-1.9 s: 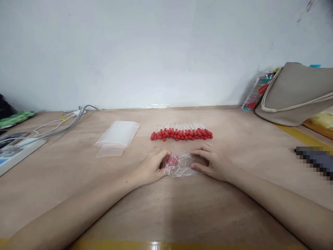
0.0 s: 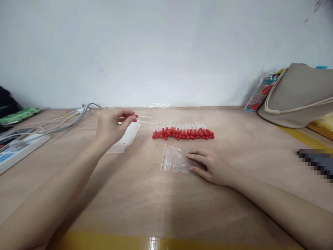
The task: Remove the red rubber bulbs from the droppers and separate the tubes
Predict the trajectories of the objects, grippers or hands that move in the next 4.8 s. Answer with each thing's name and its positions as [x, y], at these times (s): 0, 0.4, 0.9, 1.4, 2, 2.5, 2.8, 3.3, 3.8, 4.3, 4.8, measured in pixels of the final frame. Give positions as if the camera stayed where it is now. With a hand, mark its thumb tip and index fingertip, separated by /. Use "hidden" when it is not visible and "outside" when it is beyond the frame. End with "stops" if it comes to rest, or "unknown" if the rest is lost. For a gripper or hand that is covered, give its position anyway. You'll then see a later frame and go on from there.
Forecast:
clear zip bag: [178, 160] [178, 160] [178, 160] [178, 163] [173, 184] [140, 147] [125, 131] [118, 132] stops
small bunch of red-bulb droppers: [135, 117] [156, 130] [155, 133] [155, 133] [155, 133] [155, 133] [155, 133] hidden hidden hidden hidden
red rubber bulb: hidden hidden hidden hidden hidden hidden hidden [152, 130] [149, 132] [167, 154] [172, 150]
clear dropper tube: hidden hidden hidden hidden hidden hidden hidden hidden [160, 121] [174, 153] [175, 150]
left hand: [134, 116]/[134, 113] [156, 123]/[159, 124] [152, 126]/[153, 128] [166, 171]/[172, 158] [159, 175]/[158, 168] unknown
right hand: [192, 169]/[185, 157] [191, 169]/[184, 157] [191, 170]/[185, 157] [193, 176]/[184, 156] [194, 169]/[186, 157] [194, 168]/[187, 158] [194, 168]/[187, 159] [194, 168]/[186, 158] [195, 164]/[189, 151] [178, 160]/[175, 152] [177, 153]/[176, 153]

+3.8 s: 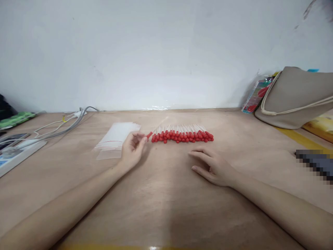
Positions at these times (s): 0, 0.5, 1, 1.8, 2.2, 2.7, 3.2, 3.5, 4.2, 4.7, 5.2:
red rubber bulb: [149, 135] [167, 157] [172, 153] [168, 161] [158, 152] [145, 145] hidden hidden hidden [142, 144] [142, 144]
clear dropper tube: [160, 124] [175, 157] [176, 154] [174, 160] [182, 150] stops
red rubber bulb: hidden hidden hidden hidden hidden hidden hidden [153, 137] [151, 128] [167, 160] [169, 163]
clear dropper tube: hidden hidden hidden hidden hidden hidden hidden hidden [158, 121] [179, 157] [175, 163]
left hand: [147, 138]/[143, 136] [162, 160]/[165, 159] [174, 157]/[175, 153] [170, 160]/[166, 165] [157, 151]/[159, 153] [147, 145]/[150, 144] [149, 147]/[149, 147] [154, 138]/[153, 136] [150, 131]/[150, 132] [160, 162]/[165, 160] [174, 165]/[174, 162]
right hand: [196, 167]/[189, 154] [178, 163]/[176, 155] [178, 156]/[176, 156] [181, 160]/[177, 161] [189, 153]/[184, 150] [187, 152]/[184, 154] [179, 161]/[180, 155] [178, 162]/[179, 152] [190, 148]/[187, 141] [184, 164]/[179, 152] [179, 165]/[179, 164]

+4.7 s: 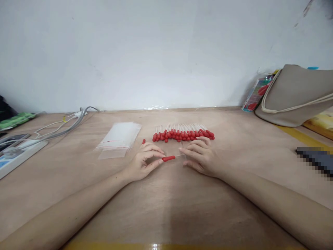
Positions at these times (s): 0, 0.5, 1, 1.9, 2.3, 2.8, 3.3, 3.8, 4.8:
red rubber bulb: [169, 158] [171, 162] [171, 165] [138, 138] [138, 140] [138, 141] stops
clear dropper tube: [180, 156] [176, 162] [176, 164] [187, 144] [179, 151] [182, 147] stops
red rubber bulb: hidden hidden hidden hidden hidden hidden [169, 132] [156, 132] [170, 154]
clear dropper tube: hidden hidden hidden hidden hidden hidden hidden [164, 127] [181, 154]
left hand: [162, 161]/[166, 158] [175, 163]/[175, 161] [172, 165]/[170, 167] [146, 136]/[146, 137] [148, 137]/[145, 136] [159, 139]/[159, 136] [173, 133]/[174, 132] [155, 135]/[154, 133] [167, 159]/[170, 153]
right hand: [185, 162]/[180, 151] [181, 164]/[180, 163] [182, 166]/[181, 165] [196, 148]/[191, 144] [190, 150]/[186, 149] [177, 157]/[177, 150] [182, 161]/[182, 154] [189, 169]/[181, 156] [184, 157]/[179, 154]

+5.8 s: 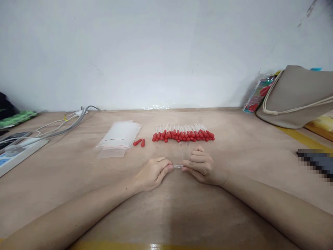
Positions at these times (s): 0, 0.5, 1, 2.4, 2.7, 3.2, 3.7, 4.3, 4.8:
red rubber bulb: [170, 167] [138, 135] [137, 139] hidden [149, 141] stops
clear dropper tube: [178, 167] [193, 145] [188, 149] hidden hidden hidden hidden hidden hidden
red rubber bulb: hidden hidden hidden [160, 138] [166, 153] [173, 152] [173, 155] [176, 165] [174, 168]
clear dropper tube: hidden hidden hidden hidden [176, 152] [183, 149] [182, 155] [180, 164] [179, 167]
left hand: [172, 166]/[171, 171] [140, 136]/[143, 131] [143, 138]/[141, 139] [155, 142]/[158, 138] [158, 157]/[162, 155] [166, 155]/[170, 154] [167, 155]/[173, 153] [178, 167]/[176, 165] [176, 167]/[169, 174]
right hand: [185, 169]/[182, 166] [199, 149]/[194, 146] [190, 155]/[190, 155] [186, 154]/[185, 145] [197, 142]/[190, 142] [189, 147]/[187, 146] [184, 160]/[180, 155] [183, 166]/[178, 165] [184, 169]/[181, 168]

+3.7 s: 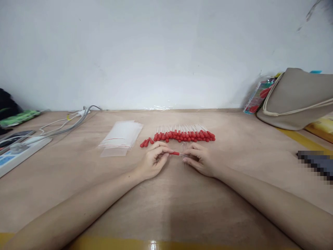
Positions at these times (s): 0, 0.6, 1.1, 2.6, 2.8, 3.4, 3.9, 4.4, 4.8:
red rubber bulb: [175, 153] [177, 163] [175, 167] [167, 148] [179, 157] [207, 143] [211, 145] stops
clear dropper tube: [183, 154] [181, 163] [180, 167] [189, 148] hidden hidden hidden hidden hidden
red rubber bulb: hidden hidden hidden hidden hidden [162, 136] [165, 130] [166, 154] [170, 161]
clear dropper tube: hidden hidden hidden hidden hidden hidden [176, 122] [178, 155] [177, 161]
left hand: [168, 154]/[174, 152] [179, 167]/[177, 165] [177, 166]/[170, 173] [165, 153]/[167, 148] [176, 160]/[177, 158] [169, 138]/[165, 137] [164, 133]/[162, 135] [161, 156]/[162, 154] [173, 165]/[173, 159]
right hand: [185, 160]/[181, 154] [184, 166]/[179, 165] [185, 169]/[182, 167] [191, 151]/[189, 148] [185, 161]/[179, 154] [209, 143]/[210, 144] [211, 136]/[213, 136] [184, 158]/[180, 152] [182, 162]/[182, 163]

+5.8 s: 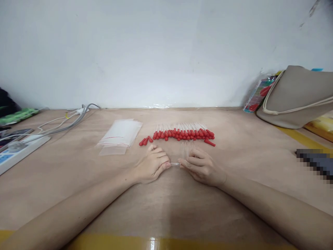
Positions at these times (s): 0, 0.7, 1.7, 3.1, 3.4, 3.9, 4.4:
red rubber bulb: [168, 165] [137, 132] hidden [141, 139] [141, 139] [141, 139] hidden
clear dropper tube: [175, 165] [181, 144] hidden hidden hidden hidden hidden
red rubber bulb: hidden hidden [155, 134] [173, 159] [176, 162] [172, 164] hidden
clear dropper tube: hidden hidden hidden [179, 158] [180, 161] [178, 163] [191, 141]
left hand: [171, 163]/[167, 168] [141, 132]/[142, 134] [156, 133]/[152, 136] [178, 162]/[180, 157] [178, 163]/[176, 165] [174, 163]/[170, 168] [144, 132]/[148, 131]
right hand: [185, 166]/[178, 164] [184, 148]/[180, 150] [179, 170]/[177, 156] [182, 159]/[182, 159] [184, 162]/[184, 163] [185, 163]/[182, 163] [198, 146]/[193, 142]

